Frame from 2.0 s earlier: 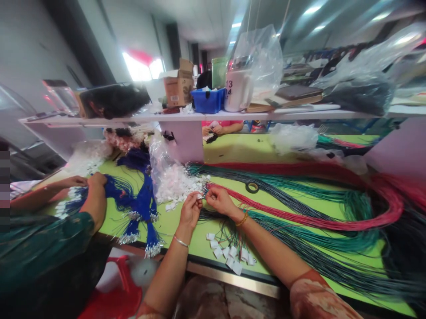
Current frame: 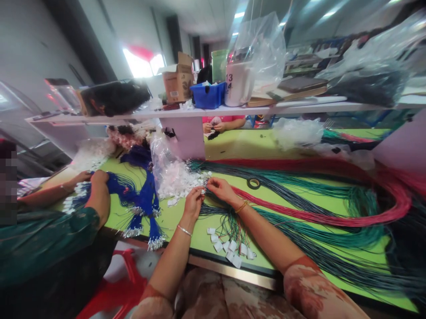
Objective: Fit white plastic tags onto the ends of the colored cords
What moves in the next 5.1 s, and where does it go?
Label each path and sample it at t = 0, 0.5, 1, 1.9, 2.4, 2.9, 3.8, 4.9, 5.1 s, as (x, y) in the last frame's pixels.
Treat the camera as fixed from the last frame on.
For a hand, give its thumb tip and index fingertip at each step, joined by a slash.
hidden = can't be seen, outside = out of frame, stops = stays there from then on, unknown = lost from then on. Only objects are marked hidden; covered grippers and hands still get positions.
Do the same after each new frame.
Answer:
small white plastic tag: (203, 191) (201, 194) (204, 195) (208, 195) (207, 195) (210, 196) hidden hidden hidden
left hand: (202, 191)/(202, 188) (201, 191)/(200, 189) (204, 193)/(204, 191) (207, 193)/(207, 191) (206, 193)/(205, 191) (210, 195)/(210, 193) (249, 242)/(257, 234) (188, 190)/(187, 188) (194, 191)/(193, 189)
right hand: (208, 187)/(208, 188) (209, 194)/(211, 197) (206, 197)/(210, 201) (220, 180)/(220, 181) (215, 195)/(217, 199) (214, 196)/(218, 200) (212, 209)/(213, 209) (216, 198)/(217, 201) (211, 197)/(212, 199)

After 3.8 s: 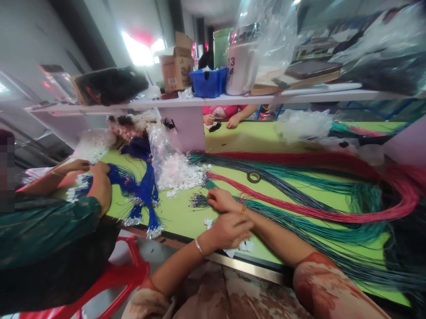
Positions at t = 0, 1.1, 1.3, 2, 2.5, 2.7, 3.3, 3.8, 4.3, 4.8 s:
small white plastic tag: hidden (187, 182) (193, 184) (199, 188) (199, 188) (201, 189) (203, 190) (206, 198) (203, 191) (201, 190)
left hand: (244, 233)/(252, 226) (186, 181)/(185, 179) (192, 183)/(191, 181) (198, 187)/(198, 185) (199, 187)/(200, 184) (202, 189)/(202, 185) (203, 189)/(203, 186) (207, 196)/(208, 194) (204, 191)/(204, 187) (200, 189)/(200, 188)
right hand: (210, 201)/(210, 200) (213, 191)/(215, 193) (209, 189)/(210, 191) (207, 189)/(209, 192) (209, 190)/(210, 193) (208, 189)/(210, 193) (205, 193)/(208, 198) (214, 186)/(216, 187) (213, 180)/(215, 182) (207, 187)/(211, 190)

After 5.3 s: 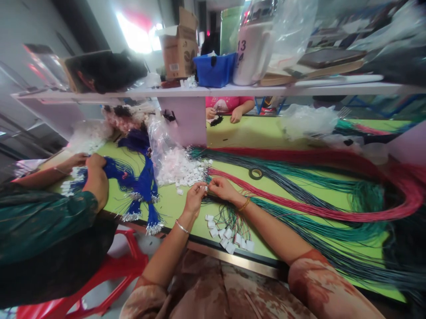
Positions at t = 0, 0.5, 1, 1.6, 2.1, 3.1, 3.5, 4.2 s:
left hand: (206, 187)/(205, 185) (207, 187)/(206, 184) (210, 188)/(210, 185) (206, 186)/(206, 184) (207, 186)/(207, 185) (241, 229)/(249, 226) (179, 195)/(183, 196) (201, 180)/(197, 181)
right hand: (210, 188)/(213, 192) (210, 189)/(213, 193) (215, 166)/(216, 168) (213, 185)/(215, 187) (213, 189)/(216, 191) (210, 192)/(210, 194) (213, 187)/(213, 188) (208, 185)/(210, 188)

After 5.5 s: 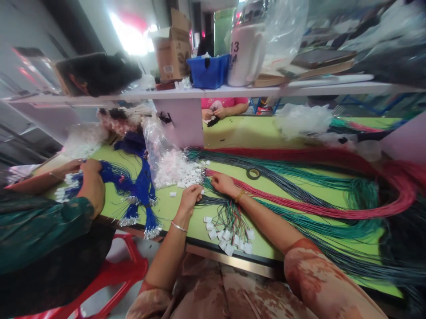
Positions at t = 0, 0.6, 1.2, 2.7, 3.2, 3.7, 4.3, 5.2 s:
left hand: (204, 187)/(203, 190) (201, 184)/(201, 185) (202, 184)/(202, 184) (203, 185)/(203, 185) (203, 185)/(204, 185) (208, 186)/(209, 186) (236, 224)/(243, 215) (198, 178)/(197, 174)
right hand: (213, 182)/(215, 184) (208, 180)/(208, 182) (209, 186)/(211, 190) (208, 172)/(210, 174) (212, 189)/(211, 189) (212, 191)/(214, 193) (207, 196)/(208, 197) (207, 180)/(208, 184)

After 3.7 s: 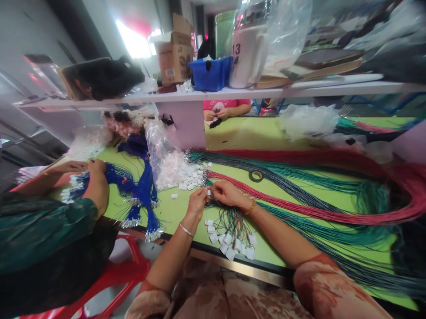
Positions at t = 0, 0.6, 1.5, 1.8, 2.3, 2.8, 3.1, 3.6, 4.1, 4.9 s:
small white plastic tag: hidden hidden (199, 178) (203, 183) (203, 185) (204, 188) (203, 187) (205, 189) stops
left hand: (210, 189)/(211, 189) (238, 229)/(245, 219) (199, 181)/(199, 176) (203, 184)/(201, 180) (203, 186)/(201, 184) (207, 188)/(206, 185) (204, 185)/(204, 184) (206, 187)/(206, 185) stops
right hand: (214, 194)/(216, 196) (208, 199)/(210, 200) (208, 183)/(209, 187) (211, 187)/(212, 191) (212, 189)/(213, 193) stops

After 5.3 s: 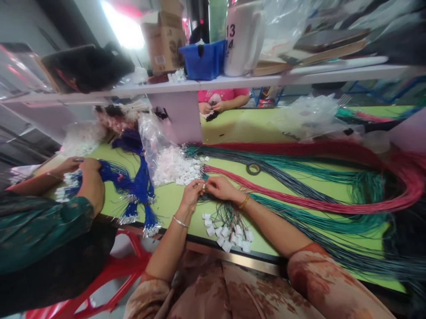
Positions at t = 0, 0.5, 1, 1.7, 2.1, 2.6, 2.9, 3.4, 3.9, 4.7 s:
right hand: (208, 184)/(209, 188) (216, 179)/(217, 181) (202, 174)/(203, 176) (208, 183)/(211, 187) (207, 184)/(210, 188) (218, 168)/(219, 171) (218, 169)/(219, 172) (210, 166)/(211, 168) (208, 180)/(211, 183) (209, 185)/(212, 188)

